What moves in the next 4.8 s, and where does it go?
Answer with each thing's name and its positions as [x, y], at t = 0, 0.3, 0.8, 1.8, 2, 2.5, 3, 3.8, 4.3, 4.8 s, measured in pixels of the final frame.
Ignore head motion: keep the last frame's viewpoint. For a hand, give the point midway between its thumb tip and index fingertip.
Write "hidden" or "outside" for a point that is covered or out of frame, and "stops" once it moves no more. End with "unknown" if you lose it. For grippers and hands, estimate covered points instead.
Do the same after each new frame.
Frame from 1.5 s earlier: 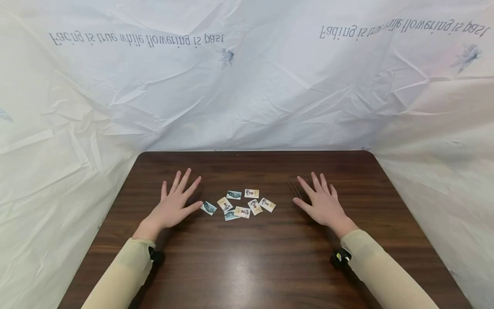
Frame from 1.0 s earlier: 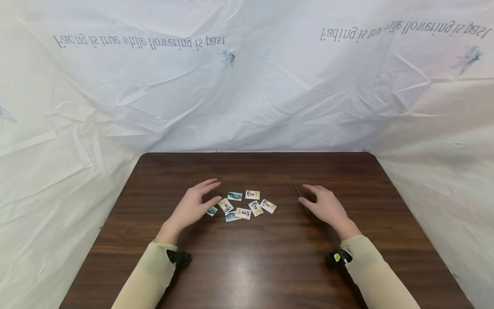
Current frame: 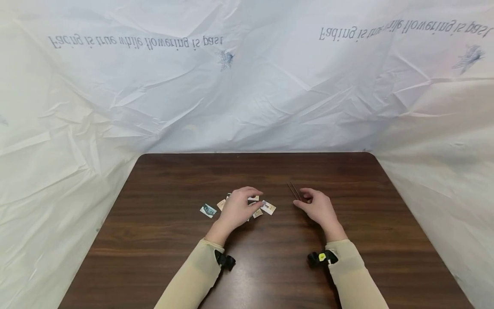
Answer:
metal tweezers: [296, 195] [296, 195] [296, 195] [292, 201] [290, 205] [289, 215] [290, 218] [293, 222] stops
right hand: [301, 196] [299, 198] [298, 199] [294, 199] [290, 204] [287, 215] [288, 218] [291, 222] stops

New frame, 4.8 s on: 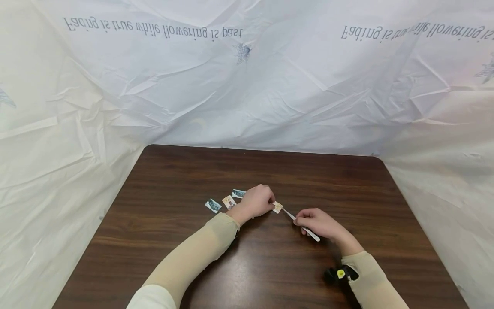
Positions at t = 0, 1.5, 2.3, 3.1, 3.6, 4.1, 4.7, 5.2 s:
metal tweezers: [300, 224] [299, 224] [298, 225] [302, 221] [305, 217] [311, 212] [323, 201] [330, 200]
cream and orange postage stamp: [276, 207] [276, 207] [277, 207] [281, 202] [284, 196] [291, 190] [298, 188] [303, 191]
right hand: [297, 225] [296, 225] [295, 225] [299, 222] [302, 217] [309, 212] [323, 203] [331, 201]

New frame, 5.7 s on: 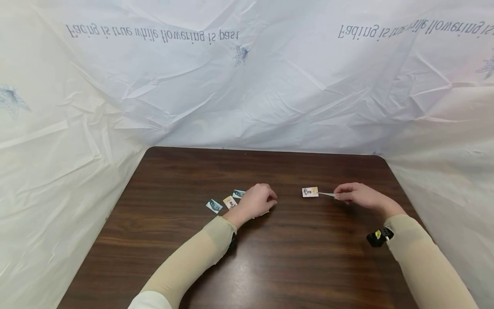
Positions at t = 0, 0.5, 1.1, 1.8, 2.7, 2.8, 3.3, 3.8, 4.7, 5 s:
metal tweezers: [337, 196] [335, 194] [333, 205] [332, 200] [326, 198] [322, 199] [300, 206] [292, 219] [287, 226] [286, 227]
left hand: [279, 202] [278, 202] [277, 202] [276, 202] [271, 200] [267, 199] [256, 200] [258, 203] stops
right hand: [338, 197] [337, 195] [335, 206] [334, 202] [323, 197] [319, 200] [301, 209] [289, 221] [284, 228] [283, 229]

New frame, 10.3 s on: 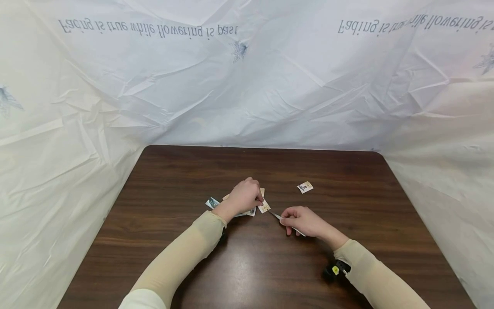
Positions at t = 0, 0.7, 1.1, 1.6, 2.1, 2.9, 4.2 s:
metal tweezers: [286, 223] [292, 220] [295, 216] [300, 214] [311, 208] [323, 204] [331, 205]
cream and orange postage stamp: [264, 205] [268, 202] [272, 199] [276, 197] [290, 189] [305, 184] [312, 185]
right hand: [283, 226] [288, 222] [293, 218] [297, 217] [310, 210] [322, 205] [331, 206]

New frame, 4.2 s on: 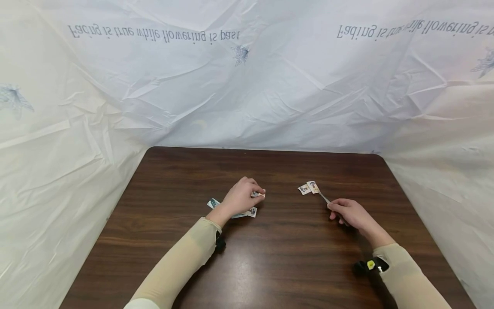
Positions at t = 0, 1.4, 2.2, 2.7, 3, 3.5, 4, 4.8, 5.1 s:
metal tweezers: [331, 206] [306, 206] [278, 212] [276, 214] stops
left hand: [266, 197] [250, 208] [251, 210] stops
right hand: [331, 207] [307, 208] [277, 214] [274, 216] [274, 216] [273, 216] stops

